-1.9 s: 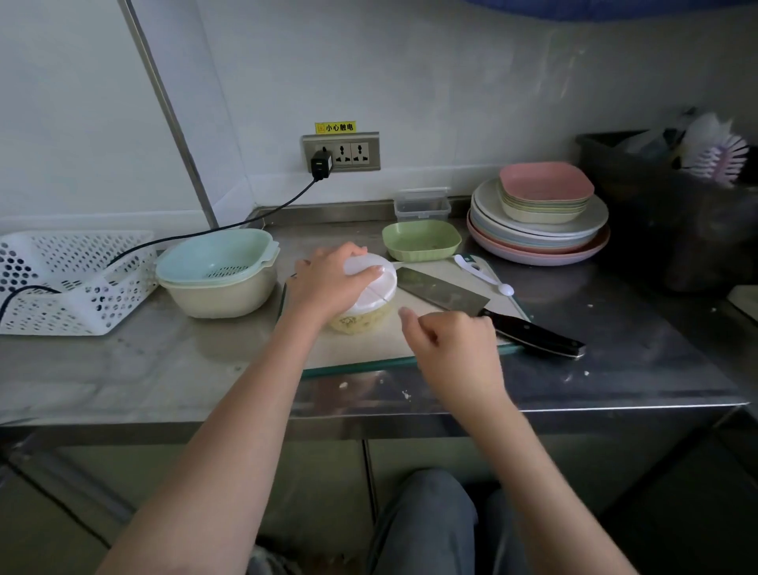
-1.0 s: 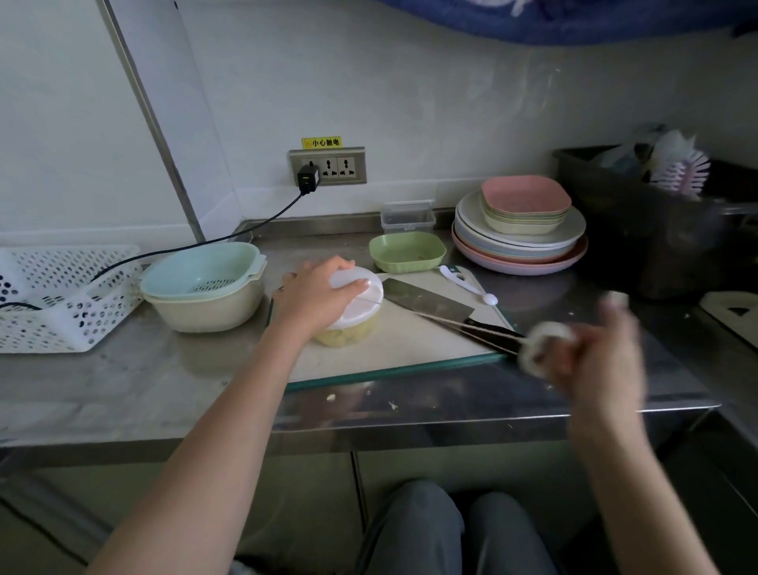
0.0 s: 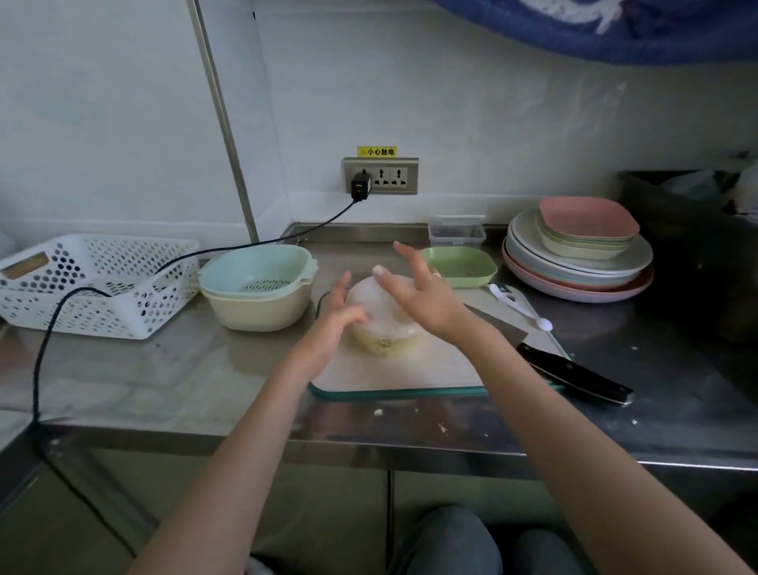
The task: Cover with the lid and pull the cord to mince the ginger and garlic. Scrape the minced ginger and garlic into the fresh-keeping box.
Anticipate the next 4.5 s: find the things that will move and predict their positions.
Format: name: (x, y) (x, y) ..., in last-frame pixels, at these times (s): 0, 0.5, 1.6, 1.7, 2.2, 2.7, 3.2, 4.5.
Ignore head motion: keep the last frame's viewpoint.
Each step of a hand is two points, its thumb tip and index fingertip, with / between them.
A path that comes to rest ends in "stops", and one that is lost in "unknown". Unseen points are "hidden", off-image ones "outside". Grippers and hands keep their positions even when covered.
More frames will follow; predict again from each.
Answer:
white chopper lid with pull cord: (385, 301) (393, 287) (402, 267) (405, 262) (421, 253) (446, 246) (412, 280) (377, 269)
clear round chopper bowl: (388, 333) (395, 315) (383, 307) (384, 305) (384, 300) (364, 292) (336, 283) (378, 295)
chopper blade with white shaft: hidden hidden (383, 311) (382, 308) (381, 305) (363, 296) (338, 285) (378, 296)
left hand: (382, 319)/(358, 276) (411, 339)/(363, 270) (403, 343)/(359, 272) (401, 347)/(360, 275) (398, 349)/(357, 276) (385, 331)/(331, 271) (369, 312)/(298, 268) (396, 337)/(352, 277)
right hand: (370, 273)/(392, 241) (360, 287)/(380, 254) (388, 262)/(381, 227) (391, 252)/(387, 216) (403, 261)/(405, 206) (437, 224)/(468, 192) (388, 284)/(439, 257) (479, 239)/(462, 195)

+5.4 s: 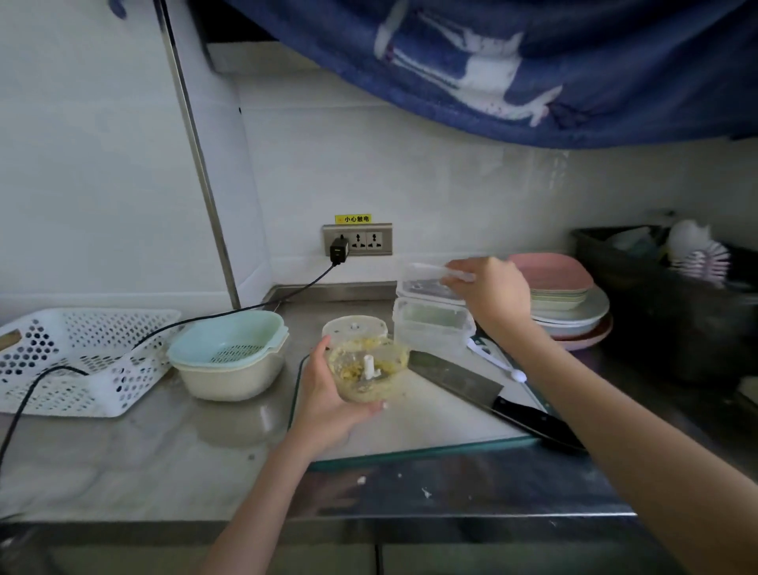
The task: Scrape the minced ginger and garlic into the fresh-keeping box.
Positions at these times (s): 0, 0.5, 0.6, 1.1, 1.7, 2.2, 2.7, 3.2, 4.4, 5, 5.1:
chopper blade with white shaft: (368, 369) (370, 369) (370, 369) (370, 369) (369, 365) (369, 366) (367, 370) (370, 357) (374, 358) (360, 335) (357, 334)
clear rectangular box with hinged lid: (432, 311) (486, 398) (477, 399) (464, 375) (451, 374) stops
small white plastic spoon: (496, 360) (496, 360) (496, 360) (508, 360) (470, 305) (458, 391) (456, 384) (454, 381) (451, 378) (409, 323) (402, 319)
left hand: (389, 403)/(333, 333) (471, 427)/(457, 432) (471, 431)/(455, 439) (464, 414)/(449, 424) (390, 390)/(315, 329) (389, 390)/(339, 328) (372, 354)/(371, 355) (359, 357)/(363, 341) (359, 360)/(370, 351) (357, 347)/(350, 337) (355, 346)/(348, 337)
right hand: (447, 274)/(448, 278) (486, 322)/(499, 341) (501, 325)/(510, 334) (527, 362)/(523, 370) (459, 321)/(461, 323) (440, 398)/(445, 401) (440, 401)/(442, 402) (441, 400)/(440, 401) (438, 397)/(439, 399) (395, 338)/(392, 336) (387, 333)/(382, 334)

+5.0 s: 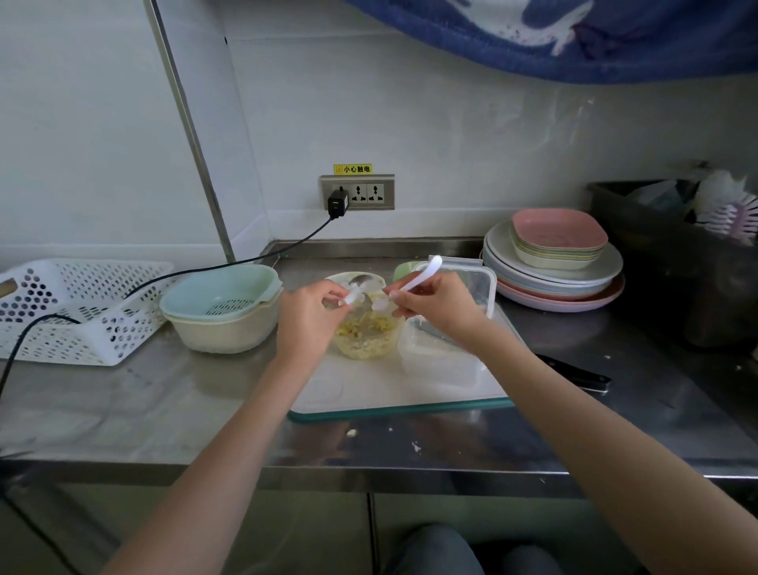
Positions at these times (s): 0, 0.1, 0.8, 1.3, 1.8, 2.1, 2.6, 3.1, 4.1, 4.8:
clear round chopper bowl: (367, 332) (367, 332) (367, 332) (354, 325) (376, 268) (387, 273) (394, 270) (409, 272) (430, 279) (431, 281)
chopper blade with white shaft: (356, 293) (353, 292) (341, 282) (291, 325) (353, 340) stops
small white plastic spoon: (411, 282) (403, 278) (396, 282) (389, 346) (415, 297) (427, 300) (466, 252) (444, 266) (459, 260) (470, 286)
left hand: (353, 305)/(346, 295) (351, 304)/(343, 294) (335, 287)/(327, 278) (279, 309)/(280, 317) (309, 295)/(306, 323) (370, 255)/(379, 270) (360, 272)/(361, 248) (383, 267)/(383, 237) (397, 273)/(401, 246) (402, 277)/(406, 249)
right hand: (392, 295)/(389, 294) (384, 290)/(379, 292) (380, 297)/(376, 300) (367, 349)/(370, 342) (394, 287)/(401, 296) (398, 294)/(414, 300) (455, 225)/(432, 249) (455, 256)/(443, 267) (460, 264)/(444, 247) (474, 296)/(458, 277)

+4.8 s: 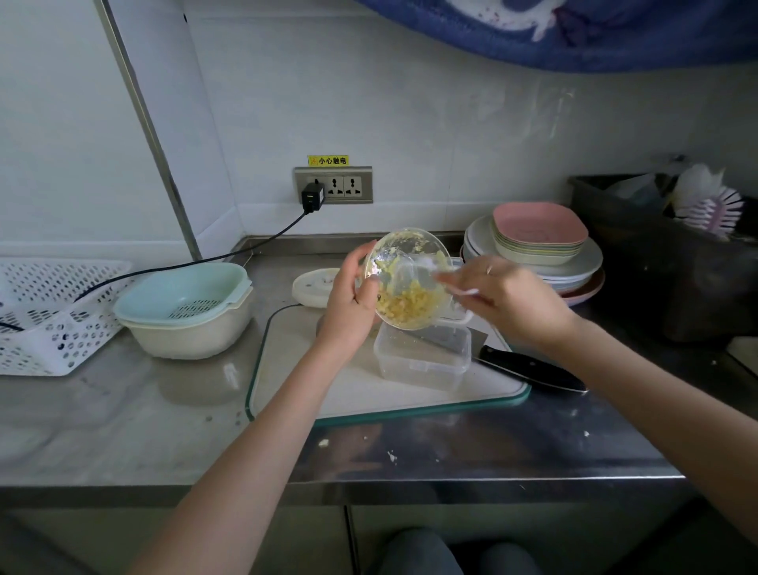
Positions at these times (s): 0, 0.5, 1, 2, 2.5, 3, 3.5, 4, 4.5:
clear round chopper bowl: (409, 279) (407, 282) (412, 279) (423, 288) (407, 272) (404, 271) (405, 274) (408, 273) (409, 266)
small white plastic spoon: (448, 285) (457, 297) (440, 313) (472, 289) (435, 250) (408, 259) (417, 250) (440, 240) (414, 292)
left hand: (377, 275)/(381, 245) (377, 290)/(375, 248) (376, 288)/(375, 245) (384, 298)/(389, 251) (358, 265)/(372, 254) (355, 259)/(385, 262) (361, 263)/(382, 259) (367, 267)/(375, 249) (389, 284)/(386, 268)
right hand: (452, 295)/(435, 275) (459, 308)/(448, 292) (437, 317)/(425, 305) (463, 295)/(451, 280) (437, 256)/(427, 238) (406, 260)/(391, 245) (420, 251)/(412, 247) (439, 237)/(417, 242) (409, 296)/(398, 288)

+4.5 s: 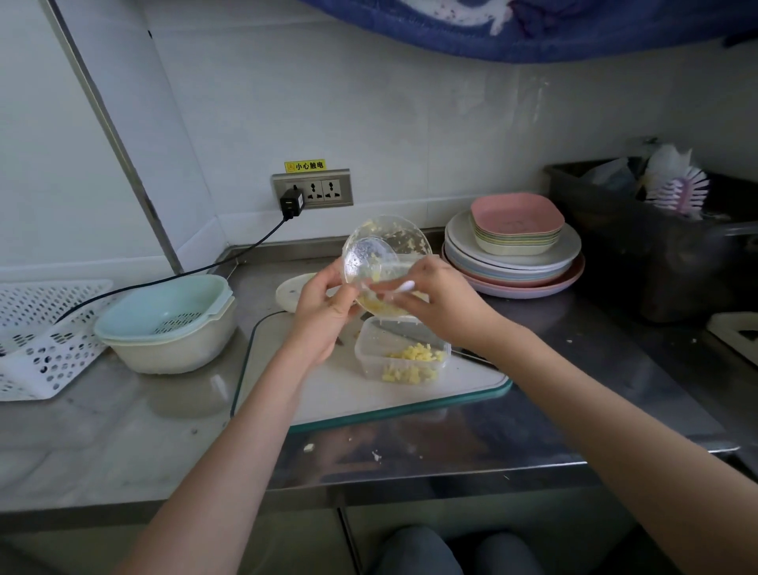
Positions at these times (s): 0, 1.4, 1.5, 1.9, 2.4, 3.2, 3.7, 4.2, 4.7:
clear round chopper bowl: (386, 264) (404, 287) (405, 286) (403, 286) (405, 281) (395, 271) (395, 283) (398, 280) (399, 278)
small white plastic spoon: (390, 289) (442, 324) (465, 294) (425, 296) (403, 302) (418, 280) (428, 280) (438, 302) (434, 341)
left hand: (367, 283)/(365, 268) (387, 303)/(367, 266) (382, 306)/(366, 266) (376, 300)/(367, 259) (376, 294)/(371, 261) (383, 285)/(362, 278) (383, 296)/(356, 281) (391, 302)/(360, 283) (388, 312)/(361, 274)
right hand: (385, 293)/(374, 286) (439, 332)/(425, 315) (461, 301)/(449, 281) (427, 303)/(413, 285) (401, 309)/(387, 290) (419, 292)/(404, 272) (427, 286)/(412, 266) (441, 308)/(430, 290) (443, 353)/(417, 333)

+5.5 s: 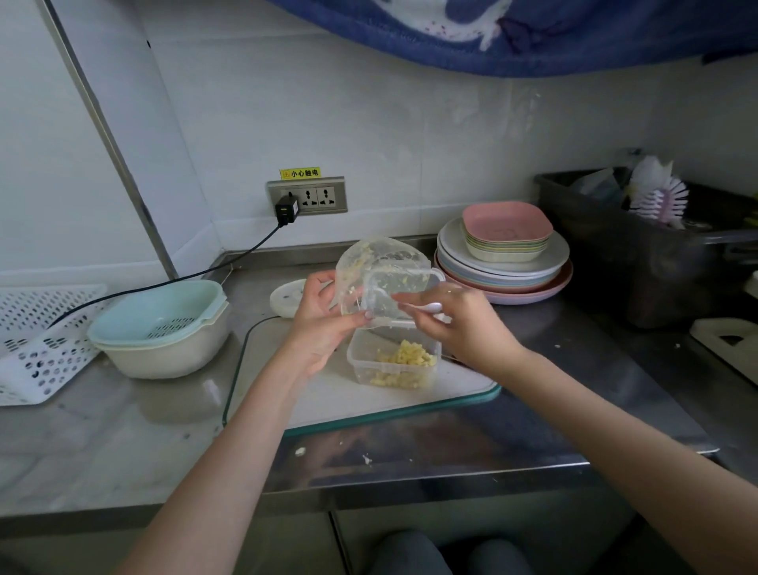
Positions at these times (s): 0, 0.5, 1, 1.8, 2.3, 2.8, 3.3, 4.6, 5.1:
clear round chopper bowl: (383, 282) (374, 275) (371, 279) (375, 288) (386, 287) (381, 283) (377, 291) (357, 284) (375, 274)
small white plastic spoon: (409, 305) (382, 333) (397, 341) (417, 332) (389, 281) (418, 291) (414, 344) (357, 288) (378, 269)
left hand: (371, 317)/(346, 278) (370, 285)/(349, 257) (358, 280)/(349, 262) (362, 279)/(348, 272) (353, 267)/(362, 278) (365, 262)/(350, 274) (355, 269)/(340, 279) (318, 268)/(353, 266) (328, 258)/(349, 245)
right hand: (410, 308)/(396, 303) (403, 356)/(374, 338) (411, 359)/(388, 337) (425, 346)/(402, 324) (403, 297)/(380, 275) (428, 303)/(410, 280) (418, 354)/(397, 339) (355, 288)/(345, 285) (375, 271)/(362, 257)

